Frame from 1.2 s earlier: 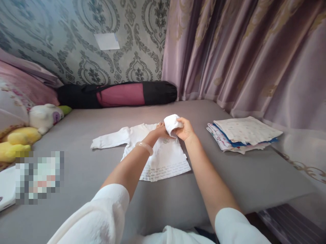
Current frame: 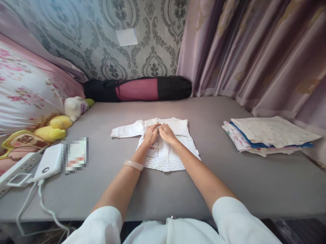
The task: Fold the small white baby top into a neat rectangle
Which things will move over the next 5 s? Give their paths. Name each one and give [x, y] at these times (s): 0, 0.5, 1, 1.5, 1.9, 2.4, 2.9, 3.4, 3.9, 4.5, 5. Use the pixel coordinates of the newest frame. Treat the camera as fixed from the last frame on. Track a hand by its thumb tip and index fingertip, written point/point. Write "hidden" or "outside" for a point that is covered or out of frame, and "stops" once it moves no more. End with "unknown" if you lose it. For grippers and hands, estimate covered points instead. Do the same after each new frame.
left hand: [156, 129]/[161, 124] [158, 130]/[160, 126] [159, 129]/[160, 124] [163, 130]/[163, 124] [163, 130]/[164, 127] [159, 130]/[161, 127] [155, 132]/[159, 128] [140, 128]/[144, 124] [116, 130]/[114, 128] [120, 131]/[116, 132] [116, 112]/[114, 114]
right hand: [161, 126]/[158, 126] [171, 128]/[176, 123] [179, 127]/[185, 121] [175, 125]/[180, 119] [174, 126]/[179, 120] [169, 125]/[174, 119] [159, 131]/[159, 124] [156, 129]/[158, 123] [152, 130]/[155, 123] [146, 129]/[147, 123] [144, 130]/[145, 123]

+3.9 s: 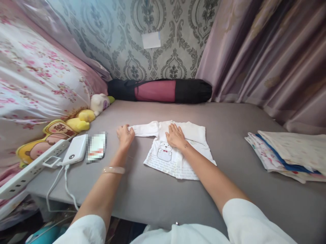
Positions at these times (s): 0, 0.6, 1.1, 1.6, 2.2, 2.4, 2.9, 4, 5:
left hand: [132, 128]/[130, 126] [135, 130]/[132, 131] [135, 111]/[133, 113] [159, 111]/[157, 114] [181, 125]/[180, 127] [184, 125]/[184, 129] [173, 125]/[175, 126] [171, 132]/[169, 126] [158, 141]/[155, 141]
right hand: [167, 132]/[170, 126] [161, 131]/[162, 125] [158, 131]/[159, 125] [178, 126]/[174, 123] [191, 126]/[182, 127] [192, 125]/[183, 125] [195, 124]/[191, 125] [178, 133]/[179, 126] [206, 142]/[207, 142]

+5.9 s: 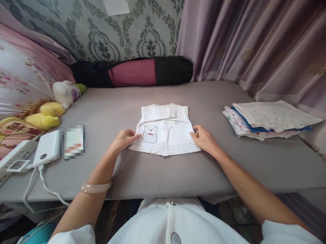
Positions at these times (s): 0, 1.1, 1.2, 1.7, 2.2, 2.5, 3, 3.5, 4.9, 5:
small white baby top: [165, 129] [165, 130] [165, 129] [165, 123] [165, 115] stops
left hand: [142, 135]/[136, 138] [136, 139]/[135, 138] [135, 135]/[135, 134] [135, 121]/[139, 116] [144, 109]/[143, 104] [148, 106]/[144, 101] [152, 110]/[148, 103] [159, 113]/[157, 105] [162, 105]/[165, 105] [162, 104]/[165, 103]
right hand: [191, 133]/[192, 129] [197, 141]/[195, 143] [199, 136]/[196, 138] [199, 127]/[194, 120] [189, 116]/[188, 107] [186, 112]/[185, 104] [183, 114]/[182, 106] [180, 116]/[180, 107] [168, 104]/[168, 105] [167, 104]/[167, 104]

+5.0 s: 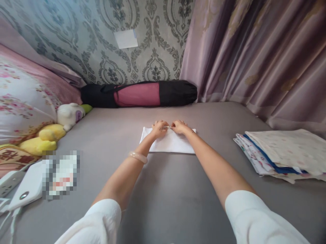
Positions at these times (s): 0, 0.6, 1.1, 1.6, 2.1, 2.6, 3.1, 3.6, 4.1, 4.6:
left hand: [165, 128]/[168, 127] [164, 130]/[166, 130] [169, 136]/[167, 131] [168, 138]/[167, 132] [159, 138]/[156, 132] [155, 137]/[151, 132] [154, 136]/[151, 132] [144, 137]/[145, 134] [142, 137]/[145, 135] [141, 138]/[145, 135]
right hand: [171, 127]/[170, 127] [173, 129]/[171, 130] [177, 129]/[174, 130] [172, 138]/[172, 131] [177, 138]/[180, 131] [185, 138]/[190, 131] [184, 137]/[189, 131] [165, 137]/[168, 130] [160, 137]/[164, 129] [157, 137]/[161, 129]

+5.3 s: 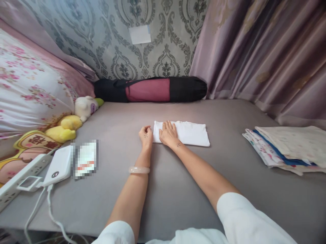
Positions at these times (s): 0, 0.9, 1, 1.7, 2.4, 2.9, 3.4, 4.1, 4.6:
left hand: [149, 129]/[151, 126] [146, 128]/[148, 125] [146, 128]/[147, 125] [146, 125]/[147, 122] [163, 132]/[165, 129] [169, 133]/[169, 130] stops
right hand: [160, 129]/[165, 122] [154, 130]/[157, 122] [154, 129]/[157, 122] [152, 129]/[155, 122] [165, 130]/[166, 124] [174, 130]/[177, 124] [182, 130]/[186, 124] [188, 131]/[193, 126] [194, 130]/[199, 125]

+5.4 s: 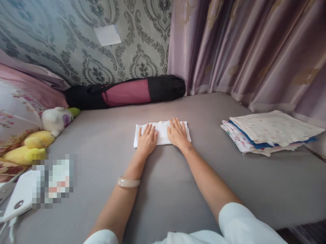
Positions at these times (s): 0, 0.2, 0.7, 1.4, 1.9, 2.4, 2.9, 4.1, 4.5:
small white baby top: [162, 134] [162, 134] [161, 133] [162, 134] [162, 134] [163, 134] [162, 134] [162, 127] [163, 138]
left hand: [156, 134]/[155, 128] [161, 135]/[161, 129] [160, 131]/[162, 126] [161, 131]/[160, 126] [156, 130]/[152, 125] [147, 127]/[149, 126] [148, 127]/[147, 126] [139, 128]/[144, 126] [140, 144]/[147, 142]
right hand: [169, 128]/[171, 121] [163, 133]/[162, 126] [164, 131]/[162, 125] [166, 130]/[167, 123] [172, 127]/[175, 123] [177, 124]/[175, 124] [178, 126]/[175, 124] [185, 124]/[180, 124] [188, 139]/[182, 139]

